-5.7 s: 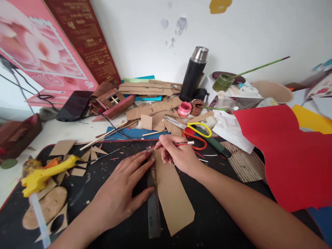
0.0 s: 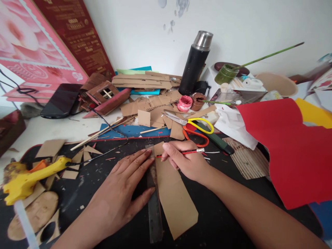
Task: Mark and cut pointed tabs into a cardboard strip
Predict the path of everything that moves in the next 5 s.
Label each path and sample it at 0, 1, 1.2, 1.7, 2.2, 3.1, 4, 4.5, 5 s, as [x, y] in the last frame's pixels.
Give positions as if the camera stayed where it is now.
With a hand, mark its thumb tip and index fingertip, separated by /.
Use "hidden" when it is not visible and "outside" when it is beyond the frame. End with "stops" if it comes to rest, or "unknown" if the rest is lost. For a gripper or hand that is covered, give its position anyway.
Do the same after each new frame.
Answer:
red pencil: [182, 153] [189, 146] [191, 143] [196, 142] [191, 147] [183, 159] [186, 153] [187, 153] [189, 151]
clear plastic ruler: [153, 192] [153, 195] [153, 194] [148, 184] [147, 197] [142, 207] [158, 218] [136, 226] [153, 195]
cardboard strip with clipped corners: [174, 192] [174, 192] [174, 192] [174, 192] [174, 192] [174, 192] [162, 186] [153, 187] [153, 189]
left hand: [151, 185]/[157, 157] [149, 181]/[154, 162] [145, 174]/[149, 159] [172, 215]/[187, 186] [140, 217]/[164, 198] [154, 235]/[166, 244] [191, 221]/[197, 213] [176, 230]/[187, 227] [187, 239]/[177, 243]
right hand: [164, 143]/[162, 162] [173, 134]/[168, 151] [177, 130]/[171, 148] [183, 130]/[174, 146] [176, 135]/[169, 152] [165, 149]/[160, 166] [170, 142]/[164, 159] [170, 142]/[164, 159] [173, 139]/[167, 156]

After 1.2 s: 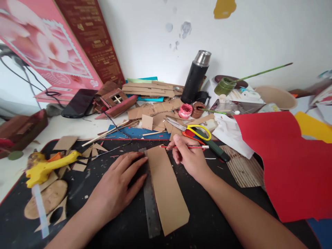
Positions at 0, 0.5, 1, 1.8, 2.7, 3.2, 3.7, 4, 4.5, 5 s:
red pencil: [186, 147] [191, 146] [186, 150] [177, 159] [181, 155] [182, 155] [183, 153] stops
clear plastic ruler: [149, 192] [146, 182] [144, 194] [138, 201] [152, 215] [131, 218] [149, 191] [147, 186] [151, 191] [158, 188]
cardboard strip with clipped corners: [167, 190] [167, 190] [167, 190] [167, 190] [158, 184] [150, 185] [150, 188] stops
left hand: [143, 173]/[148, 159] [165, 215]/[181, 187] [136, 212]/[159, 196] [147, 227]/[157, 237] [182, 221]/[189, 214] [167, 227]/[178, 225] [176, 235]/[166, 236] [178, 215]/[166, 208] [144, 195]/[156, 183] [147, 191]/[161, 177]
right hand: [173, 134]/[168, 150] [178, 133]/[171, 148] [172, 137]/[166, 153] [162, 148]/[157, 165] [167, 143]/[162, 160] [166, 143]/[161, 159] [169, 141]/[164, 157] stops

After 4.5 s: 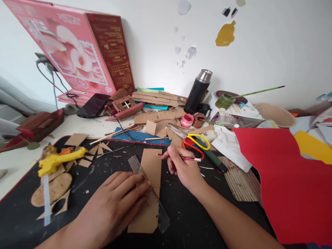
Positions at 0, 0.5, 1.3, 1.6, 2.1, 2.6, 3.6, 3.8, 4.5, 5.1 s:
clear plastic ruler: [148, 192] [155, 190] stops
left hand: [142, 195]/[153, 185] [145, 192]/[159, 180] [146, 182]/[155, 165] [146, 182]/[155, 166] [146, 182]/[156, 165] [146, 183]/[156, 166] [146, 182]/[155, 166] [146, 182]/[155, 166] [146, 181]/[156, 168] [146, 182]/[157, 169]

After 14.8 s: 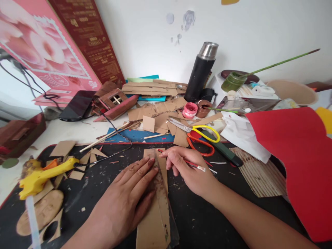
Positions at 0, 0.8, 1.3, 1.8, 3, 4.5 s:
red pencil: [183, 160] [181, 158] [180, 158] [180, 159] [189, 163] [192, 158]
clear plastic ruler: [161, 195] [161, 196] [161, 196] [161, 196] [160, 195] [167, 190]
cardboard strip with clipped corners: [154, 198] [154, 198] [154, 198] [154, 198] [154, 198] [166, 193]
left hand: [151, 189]/[160, 170] [152, 189]/[160, 170] [152, 189]/[160, 170] [152, 188]/[160, 170] [152, 189]/[160, 170] [162, 237]/[176, 225]
right hand: [168, 150]/[162, 163] [165, 148]/[160, 161] [165, 148]/[166, 166] [165, 148]/[165, 166] [169, 148]/[167, 170] [175, 143]/[169, 159]

